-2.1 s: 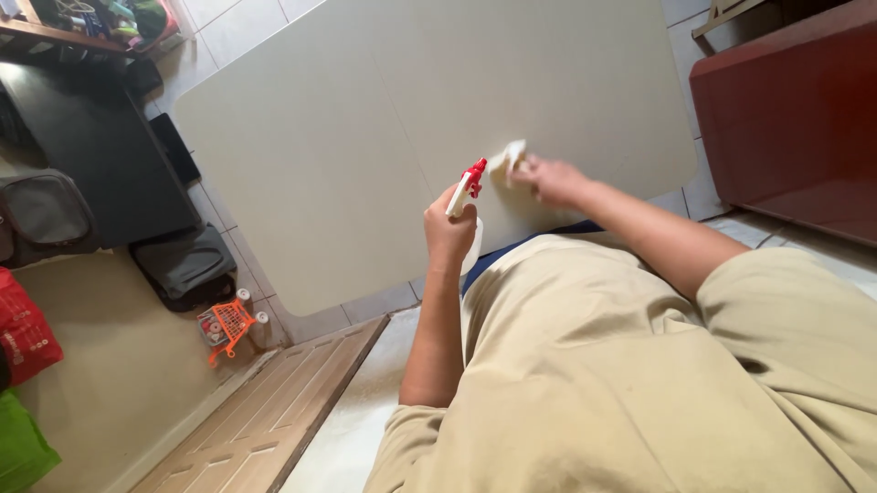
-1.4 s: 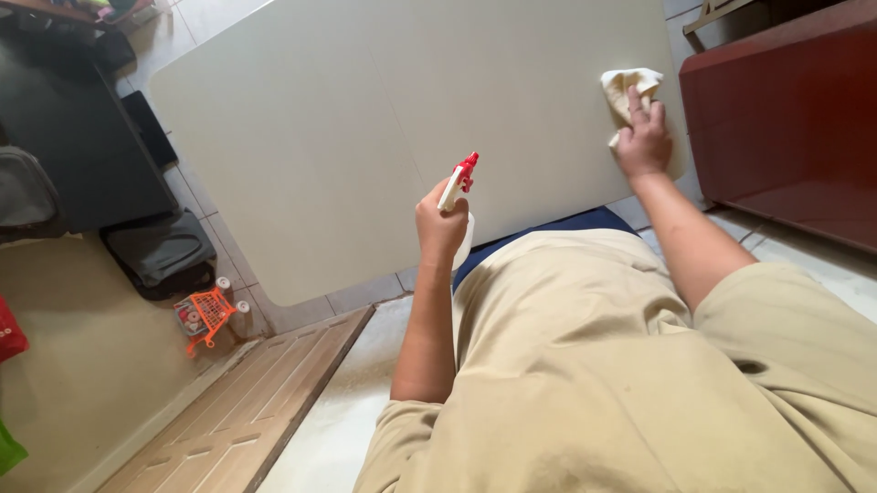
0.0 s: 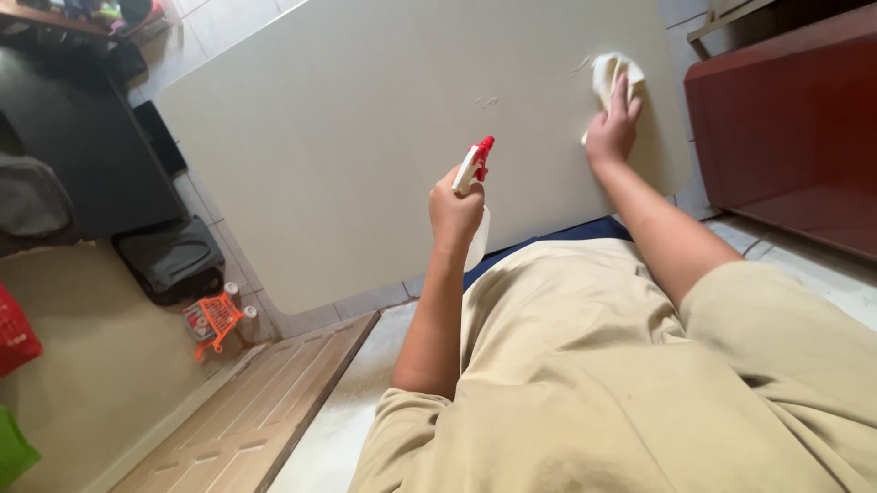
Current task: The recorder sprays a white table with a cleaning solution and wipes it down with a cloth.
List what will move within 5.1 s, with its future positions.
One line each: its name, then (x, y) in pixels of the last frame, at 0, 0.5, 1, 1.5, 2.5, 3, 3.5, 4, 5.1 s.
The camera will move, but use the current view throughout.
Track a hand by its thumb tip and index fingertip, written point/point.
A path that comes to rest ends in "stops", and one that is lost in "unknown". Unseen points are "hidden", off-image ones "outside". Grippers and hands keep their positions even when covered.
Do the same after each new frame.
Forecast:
white spray bottle with red nozzle: (473, 200) (449, 205) (444, 208) stops
white cleaning cloth: (617, 79) (486, 96) (494, 139) (529, 109) (476, 132) (528, 130) (549, 110) (599, 118) (430, 161)
left hand: (473, 193)/(481, 173) (444, 200)/(449, 168) (438, 198)/(434, 170) (440, 199)/(433, 173) (439, 202)/(433, 176) (439, 202)/(432, 176) (445, 211)/(443, 176) (444, 208)/(441, 173) (441, 208)/(435, 182)
right hand: (611, 114)/(626, 72) (511, 130)/(480, 103) (524, 151)/(492, 142) (545, 152)/(523, 118) (494, 164)/(472, 146) (560, 132)/(528, 129) (565, 143)/(549, 118) (624, 125)/(602, 108) (469, 175)/(443, 176)

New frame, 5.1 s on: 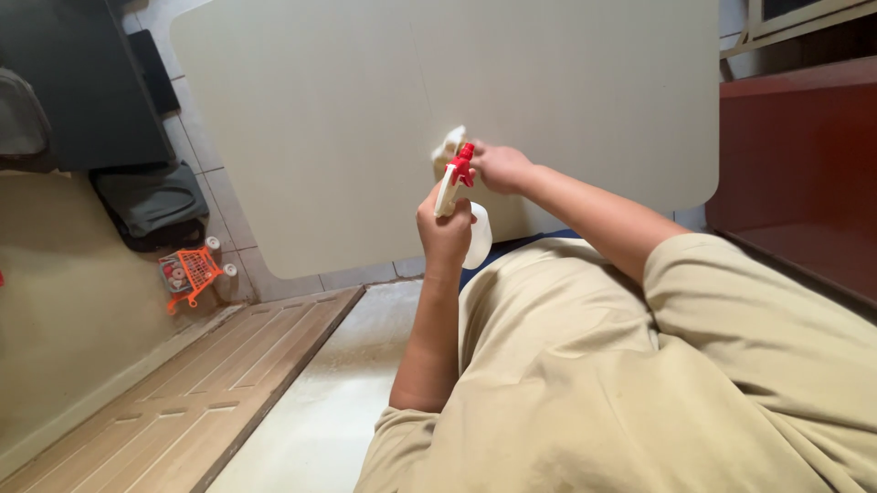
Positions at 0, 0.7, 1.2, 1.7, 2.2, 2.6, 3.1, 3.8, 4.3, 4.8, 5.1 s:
white spray bottle with red nozzle: (465, 208) (460, 205) (465, 201) (460, 201) (459, 202) (461, 207) (453, 206) (516, 185) (496, 188) (467, 167) (462, 161)
white cleaning cloth: (449, 149) (510, 67) (429, 164) (482, 69) (499, 181) (583, 61) (559, 139) (556, 164) (617, 144) (540, 79) (499, 133)
left hand: (460, 202)/(459, 175) (460, 198)/(460, 168) (465, 203)/(469, 170) (459, 207)/(462, 166) (462, 194)/(458, 165) (465, 198)/(459, 169) (447, 195)/(455, 174) (521, 187)/(524, 184) (499, 186)/(508, 170) (474, 158)/(462, 135) (471, 145)/(454, 129)
right hand: (486, 170)/(460, 167) (530, 99)/(511, 64) (460, 186)/(430, 176) (517, 83)/(488, 69) (538, 193)/(509, 196) (610, 81)/(581, 58) (581, 173)/(556, 144) (573, 198)/(547, 172) (618, 175)/(622, 135) (546, 122)/(539, 72) (530, 158)/(502, 145)

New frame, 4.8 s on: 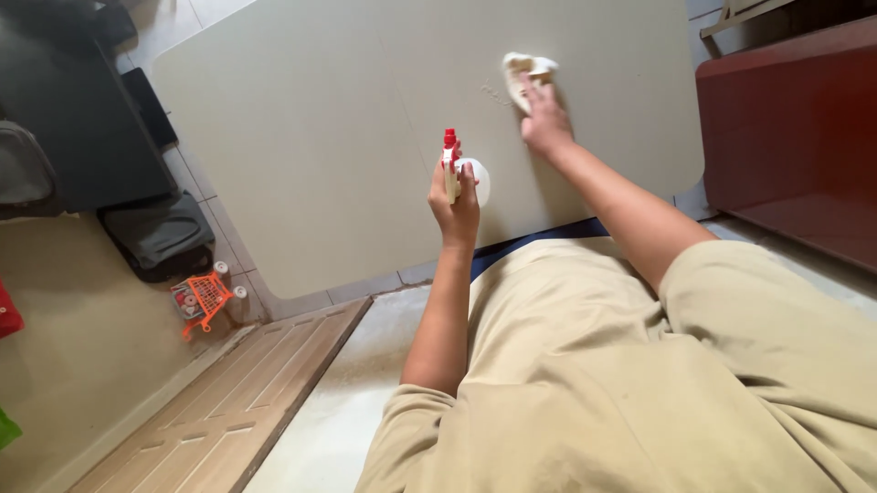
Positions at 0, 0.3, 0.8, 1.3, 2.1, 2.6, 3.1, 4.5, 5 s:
white spray bottle with red nozzle: (462, 174) (457, 169) (466, 161) (470, 170) (464, 199) (467, 199) (466, 200) (456, 189) (454, 184)
white cleaning cloth: (528, 78) (491, 136) (585, 98) (509, 105) (566, 111) (568, 126) (557, 139) (506, 192) (530, 105)
left hand: (469, 165)/(454, 143) (464, 152)/(446, 138) (494, 168)/(448, 139) (496, 169)/(485, 174) (488, 198)/(455, 172) (490, 198)/(455, 170) (489, 199)/(480, 194) (488, 180)/(472, 182) (487, 175)/(463, 163)
right hand: (538, 120)/(525, 72) (525, 157)/(496, 148) (568, 131)/(590, 90) (529, 143)/(502, 106) (574, 149)/(561, 111) (593, 150)/(564, 129) (582, 166)/(559, 145) (535, 196)/(510, 201) (539, 144)/(528, 109)

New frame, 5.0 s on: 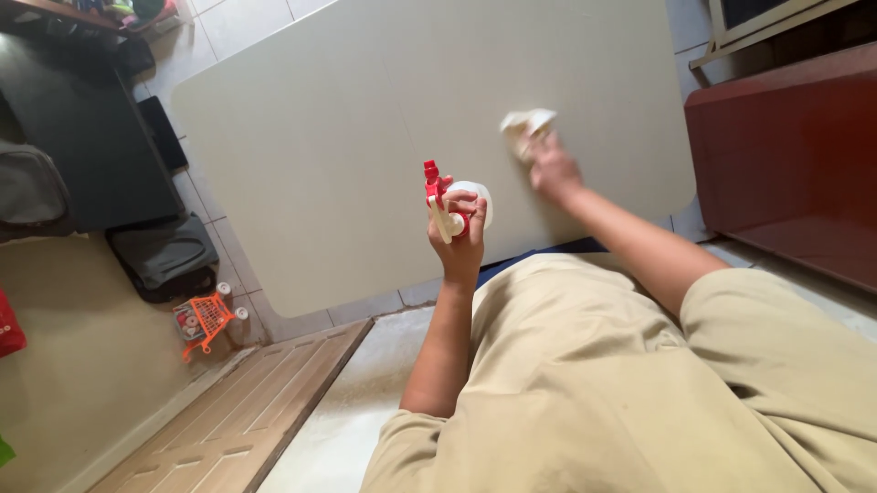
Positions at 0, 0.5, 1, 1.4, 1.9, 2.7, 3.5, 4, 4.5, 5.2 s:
white spray bottle with red nozzle: (454, 205) (455, 172) (460, 140) (458, 120) (460, 84) (471, 88) (473, 49) (462, 47) (454, 35) (451, 29)
white cleaning cloth: (528, 130) (567, 104) (514, 70) (538, 92) (549, 10) (581, 26) (500, 34) outside (491, 39) outside
left hand: (486, 196)/(462, 185) (480, 166)/(453, 147) (485, 125)/(469, 137) (477, 100)/(466, 122) (472, 74)/(448, 58) (479, 90)/(478, 45) (480, 59)/(468, 8) (469, 55)/(454, 7) (471, 36)/outside (466, 28)/outside
right hand: (537, 167)/(526, 134) (583, 136)/(565, 103) (518, 107)/(508, 74) (560, 122)/(540, 93) (564, 47)/(547, 7) (598, 56)/(584, 17) (516, 69)/(500, 50) outside (520, 64)/(495, 38) (550, 24)/outside

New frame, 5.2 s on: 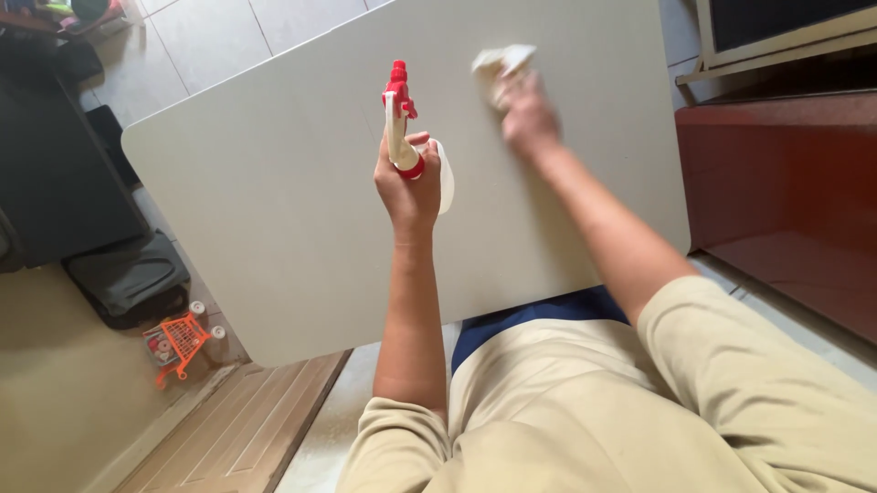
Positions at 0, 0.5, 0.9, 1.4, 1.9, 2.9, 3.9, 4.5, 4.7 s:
white spray bottle with red nozzle: (415, 151) (415, 147) (412, 145) (404, 140) (402, 139) (386, 143) (385, 167) (389, 180) (391, 182)
white cleaning cloth: (503, 73) (543, 93) (512, 41) (554, 81) (449, 49) (421, 84) (487, 102) (554, 101) (581, 66)
left hand: (431, 149)/(403, 119) (427, 140)/(392, 104) (426, 130)/(390, 96) (417, 130)/(381, 95) (421, 132)/(382, 100) (401, 138)/(368, 111) (401, 158)/(359, 127) (401, 170)/(362, 137) (404, 178)/(366, 141)
right hand: (520, 110)/(507, 80) (553, 128)/(546, 90) (513, 76)/(520, 44) (558, 117)/(555, 88) (473, 92)/(448, 59) (448, 123)/(422, 94) (500, 140)/(494, 117) (578, 126)/(564, 111) (598, 91)/(587, 61)

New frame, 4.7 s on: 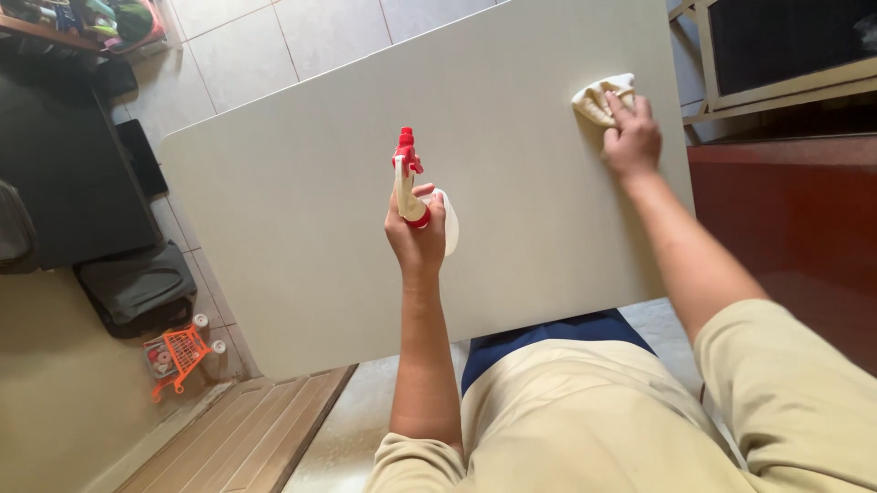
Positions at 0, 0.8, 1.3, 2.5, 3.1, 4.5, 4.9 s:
white spray bottle with red nozzle: (423, 201) (438, 236) (451, 271) (475, 347) (469, 354) (462, 365) (457, 360)
white cleaning cloth: (603, 100) (555, 208) (584, 170) (592, 210) (571, 275) (560, 223) (515, 337)
left hand: (435, 199)/(403, 162) (459, 231)/(425, 192) (469, 272)/(444, 237) (488, 353)/(475, 316) (477, 361)/(481, 320) (473, 373)/(460, 334) (472, 366)/(455, 327)
right hand: (619, 125)/(609, 96) (574, 222)/(559, 210) (594, 198)/(584, 164) (600, 238)/(590, 206) (593, 300)/(575, 274) (564, 253)/(560, 218) (541, 343)/(516, 341)

